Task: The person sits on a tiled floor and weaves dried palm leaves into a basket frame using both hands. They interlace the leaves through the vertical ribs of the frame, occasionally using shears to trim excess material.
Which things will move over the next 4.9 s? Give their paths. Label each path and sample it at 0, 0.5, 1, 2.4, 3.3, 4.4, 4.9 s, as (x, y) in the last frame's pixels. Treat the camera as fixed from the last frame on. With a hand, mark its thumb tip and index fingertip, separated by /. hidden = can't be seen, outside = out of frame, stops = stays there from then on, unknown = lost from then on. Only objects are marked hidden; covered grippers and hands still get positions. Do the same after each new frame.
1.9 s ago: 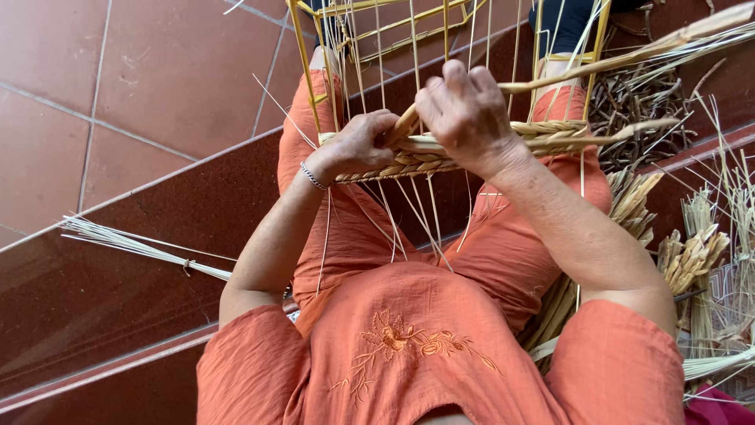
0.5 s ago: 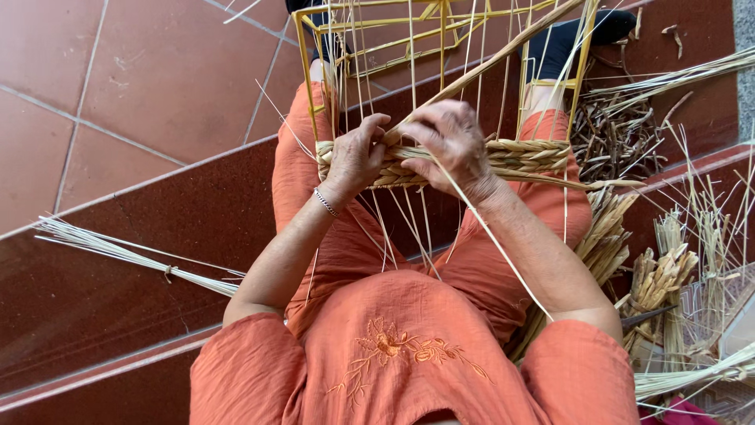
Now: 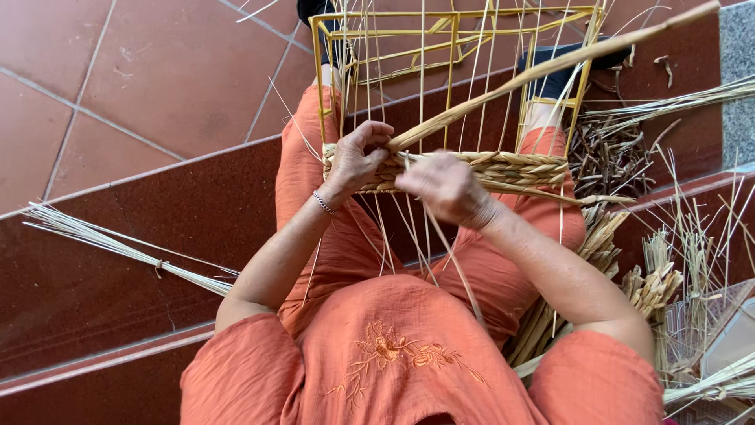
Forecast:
dried palm leaf strand: (543, 71) (526, 98) (502, 158) (497, 164) (506, 166) (553, 109) (550, 132)
left hand: (387, 150)/(391, 129) (389, 149)/(390, 128) (388, 148)/(386, 134) (385, 146)/(376, 138) (385, 146)/(381, 131) (405, 150)/(403, 130) (397, 133)/(393, 128)
right hand: (413, 175)/(401, 172) (435, 141)/(436, 129) (433, 138)/(431, 150) (399, 165)/(393, 135) (410, 144)/(404, 131) (449, 133)/(447, 128) (419, 148)/(436, 146)

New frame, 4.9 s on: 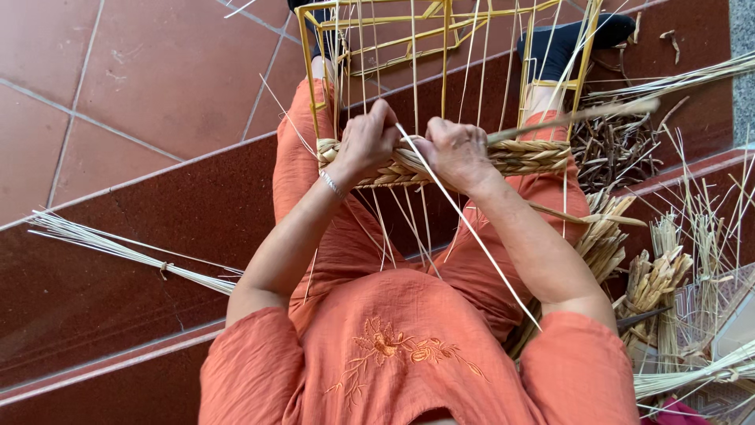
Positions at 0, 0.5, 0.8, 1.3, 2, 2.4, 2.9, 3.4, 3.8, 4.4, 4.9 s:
yellow wire basket frame with woven band: (446, 94) (441, 95) (444, 93) (438, 91) (440, 94) (441, 93) (436, 93) (432, 94) (433, 93) (434, 93) (428, 92)
dried palm leaf strand: (549, 123) (530, 144) (538, 144) (490, 195) (469, 219) (486, 226) (548, 95) (427, 60) (442, 96) (480, 118) (534, 144)
second dried palm leaf strand: (560, 215) (564, 227) (568, 181) (596, 122) (535, 167) (552, 198) (482, 177) stops
left hand: (392, 128)/(387, 123) (396, 120)/(397, 110) (403, 134)/(413, 125) (430, 155)/(414, 143) (414, 131)/(404, 124) (416, 126)/(409, 92) (427, 140)/(425, 139) (424, 128)/(422, 127) (431, 113)/(424, 122) (440, 116)/(423, 126) (445, 124)/(435, 125)
right hand: (415, 143)/(432, 140) (435, 179)/(444, 156) (444, 163)/(444, 149) (446, 139)/(446, 140) (432, 146)/(454, 145) (462, 177)/(456, 144) (464, 127)/(460, 121) (444, 109)/(439, 91) (465, 110)/(459, 120) (517, 138)/(507, 157) (482, 185)/(484, 173)

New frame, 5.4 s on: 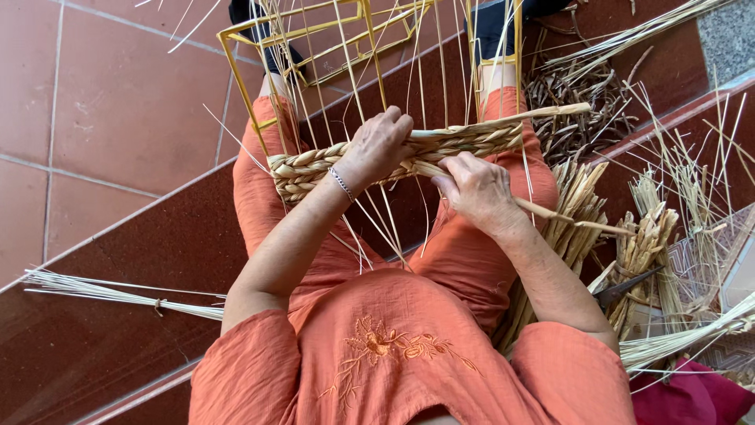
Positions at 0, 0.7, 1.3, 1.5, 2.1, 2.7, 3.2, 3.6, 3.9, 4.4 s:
dried palm leaf strand: (501, 120) (506, 108) (529, 131) (538, 144) (456, 152) (445, 174) (475, 188) (475, 188) (475, 188) (469, 209)
second dried palm leaf strand: (531, 208) (524, 175) (541, 88) (521, 70) (545, 87) (544, 133) (464, 138) (482, 123) (522, 116) (532, 145)
left hand: (412, 150)/(403, 134) (380, 121)/(379, 111) (400, 147)/(404, 129) (398, 150)/(399, 138) (397, 135)/(398, 131) (391, 133)/(386, 129) (390, 113)/(387, 87) (403, 119)/(403, 114) (404, 138)/(400, 131) (408, 140)/(407, 131)
right hand: (437, 181)/(443, 167) (445, 165)/(453, 160) (441, 97)/(443, 95) (422, 91)/(428, 85) (453, 117)/(459, 106) (422, 136)/(438, 126) (460, 143)/(454, 141) (534, 102)/(517, 106) (460, 137)/(457, 117) (450, 127)/(454, 133)

